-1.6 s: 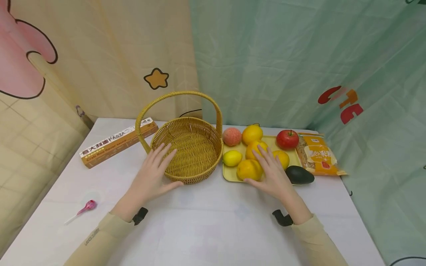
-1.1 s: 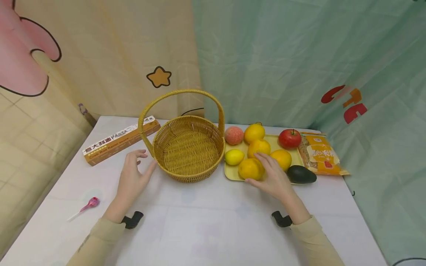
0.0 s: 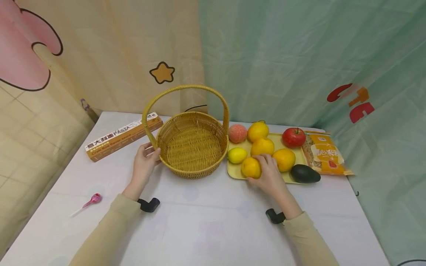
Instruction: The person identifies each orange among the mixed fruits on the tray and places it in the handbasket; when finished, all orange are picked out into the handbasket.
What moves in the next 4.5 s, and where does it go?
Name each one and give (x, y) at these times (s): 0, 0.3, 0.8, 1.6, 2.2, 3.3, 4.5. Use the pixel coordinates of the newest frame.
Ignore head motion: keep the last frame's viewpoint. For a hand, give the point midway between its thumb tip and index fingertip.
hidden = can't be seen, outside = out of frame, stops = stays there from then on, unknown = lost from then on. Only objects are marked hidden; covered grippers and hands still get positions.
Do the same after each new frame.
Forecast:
orange: (251, 168) (247, 161) (209, 144) (174, 148) (179, 139) stops
left hand: (153, 146) (154, 149) (157, 154) stops
right hand: (250, 169) (245, 161) (207, 144) (176, 148) (189, 144) (284, 148) (280, 156)

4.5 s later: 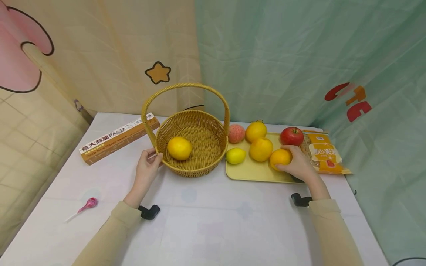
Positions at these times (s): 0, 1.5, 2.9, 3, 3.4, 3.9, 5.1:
orange: (280, 159) (208, 147) (181, 157) (181, 157) (184, 156) stops
right hand: (278, 156) (205, 145) (179, 154) (179, 154) (182, 152) (207, 144) (276, 140)

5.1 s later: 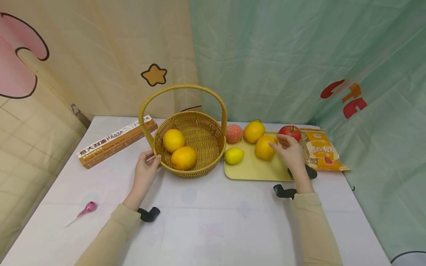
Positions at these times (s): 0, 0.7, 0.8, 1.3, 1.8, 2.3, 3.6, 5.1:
orange: (266, 148) (266, 147) (266, 147) (267, 146) (244, 141) (207, 142) (197, 137) (195, 138)
right hand: (274, 138) (268, 142) (268, 142) (268, 142) (245, 138) (207, 140) (198, 134) (263, 128)

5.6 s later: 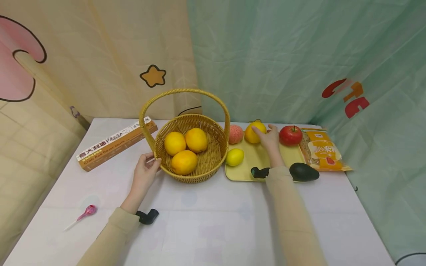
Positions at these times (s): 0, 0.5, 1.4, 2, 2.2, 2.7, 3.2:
orange: (255, 133) (255, 133) (245, 137) (212, 146) (209, 147) (207, 154) (206, 156)
right hand: (262, 125) (259, 129) (250, 132) (211, 144) (207, 146) (205, 153) (204, 153)

